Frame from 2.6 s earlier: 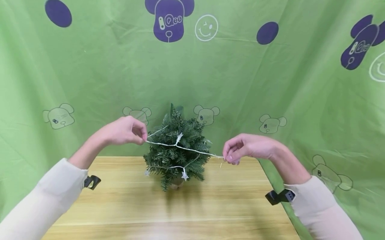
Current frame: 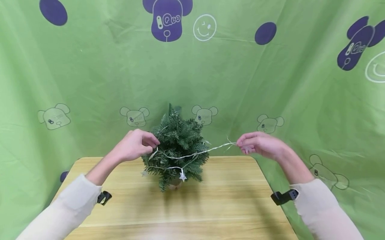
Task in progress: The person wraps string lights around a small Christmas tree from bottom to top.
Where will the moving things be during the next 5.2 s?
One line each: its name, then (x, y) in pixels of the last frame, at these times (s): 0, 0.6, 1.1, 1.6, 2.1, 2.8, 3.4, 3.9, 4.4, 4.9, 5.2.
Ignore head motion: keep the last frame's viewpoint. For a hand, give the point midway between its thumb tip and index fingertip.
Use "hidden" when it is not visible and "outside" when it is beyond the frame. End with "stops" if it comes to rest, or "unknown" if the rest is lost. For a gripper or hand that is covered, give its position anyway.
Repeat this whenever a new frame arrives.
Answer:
left hand: (165, 147) (163, 146) (164, 146) (164, 141) (172, 131) stops
right hand: (246, 146) (239, 125) (229, 119) (217, 113) (207, 109) (190, 113) (189, 116) (190, 114) (189, 114) (187, 117) (188, 118)

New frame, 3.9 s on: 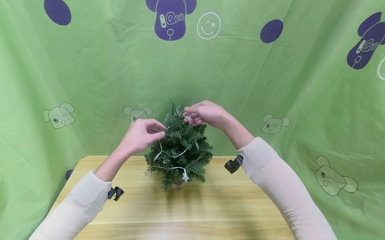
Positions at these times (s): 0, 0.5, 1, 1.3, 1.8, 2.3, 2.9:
right hand: (193, 114) (192, 114) (190, 117) (191, 118) (192, 120) stops

